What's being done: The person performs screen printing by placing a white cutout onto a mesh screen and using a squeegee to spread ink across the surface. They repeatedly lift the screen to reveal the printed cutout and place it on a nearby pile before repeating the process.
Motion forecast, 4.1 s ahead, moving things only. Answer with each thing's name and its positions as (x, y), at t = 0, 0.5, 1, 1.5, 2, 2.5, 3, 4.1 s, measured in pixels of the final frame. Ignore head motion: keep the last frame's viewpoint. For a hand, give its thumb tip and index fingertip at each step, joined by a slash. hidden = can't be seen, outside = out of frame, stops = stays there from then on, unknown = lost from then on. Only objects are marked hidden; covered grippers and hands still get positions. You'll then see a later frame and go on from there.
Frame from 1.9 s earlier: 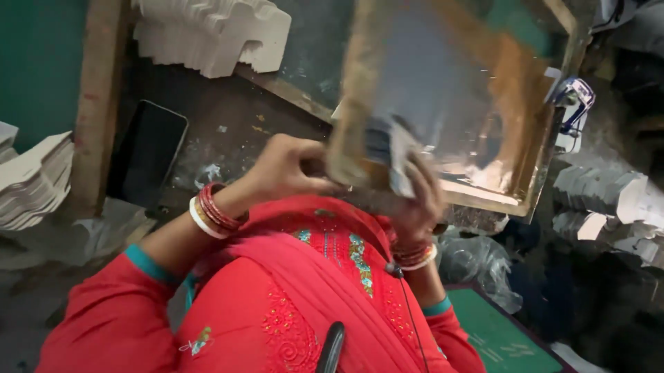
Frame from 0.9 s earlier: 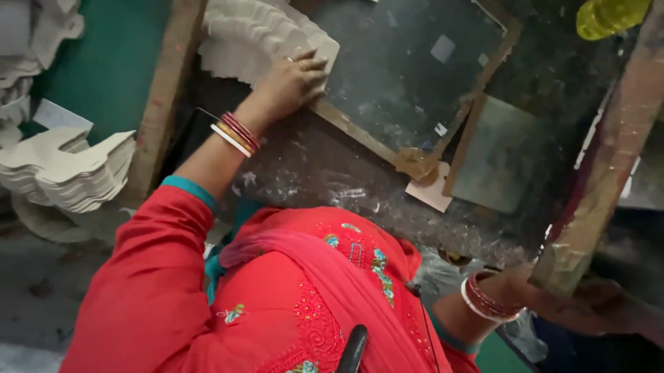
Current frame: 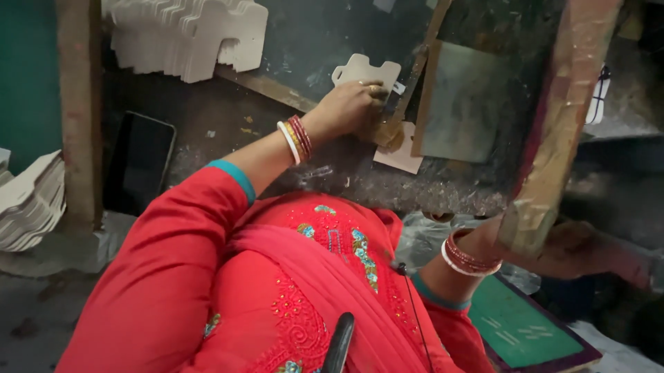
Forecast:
wooden mesh printing screen: (565, 109) (445, 73) (420, 91) (428, 87) (521, 54) (542, 58) (547, 93) (419, 76)
white squeegee: (628, 259) (410, 126) (348, 69) (371, 146) (555, 206) (586, 226) (611, 244) (356, 78)
white card cutout: hidden hidden hidden hidden hidden (237, 29) (343, 60) hidden
left hand: (373, 113)/(378, 111) (316, 139)/(327, 139) (293, 177)/(272, 152) (317, 183)/(309, 157) (356, 48)/(351, 39) (259, 60)/(256, 49) (357, 87)/(366, 82) (300, 162)/(276, 141)
right hand: (570, 235)/(624, 246) (416, 153)/(422, 136) (359, 98)/(346, 74) (386, 175)/(378, 156) (537, 188)/(553, 180) (549, 206)/(582, 207) (553, 221)/(602, 226) (376, 94)/(366, 73)

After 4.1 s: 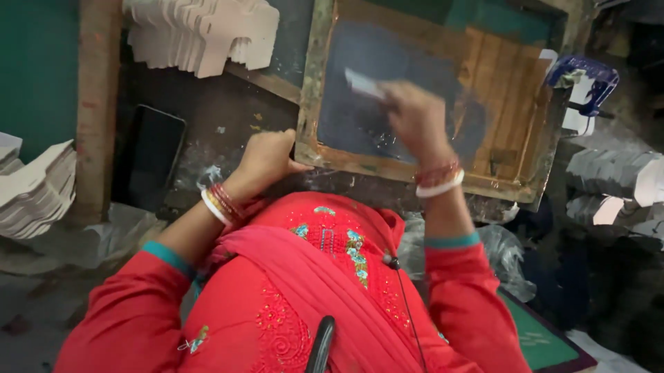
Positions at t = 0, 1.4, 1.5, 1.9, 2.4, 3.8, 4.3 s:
wooden mesh printing screen: (431, 88) (549, 52) (563, 53) (558, 39) (560, 68) (435, 87) (430, 89)
white squeegee: (370, 88) (587, 216) (604, 225) (598, 210) (603, 239) (397, 129) (364, 123)
white card cutout: hidden (379, 86) (381, 92) (383, 70) hidden hidden hidden
left hand: (310, 169)/(286, 147) (369, 62)/(366, 57) (368, 55)/(364, 50) (364, 40)/(359, 35) (281, 71)/(282, 60) (318, 158)/(295, 146) (363, 126)/(345, 95)
right hand: (389, 105)/(380, 84) (560, 196)/(595, 193) (568, 203)/(605, 202) (572, 197)/(604, 191) (570, 220)/(594, 218) (424, 155)/(425, 137) (387, 141)/(380, 121)

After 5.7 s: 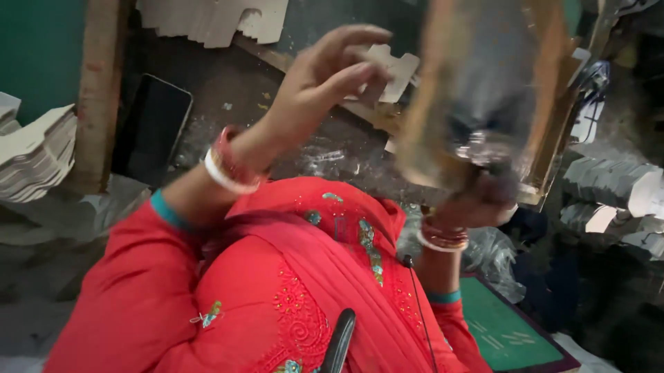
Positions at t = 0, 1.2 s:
wooden mesh printing screen: (490, 83) (587, 115)
white squeegee: (498, 178) (628, 245)
left hand: (365, 69)/(377, 42) (335, 102)/(346, 94)
right hand: (488, 177)/(506, 171) (542, 229)/(592, 257)

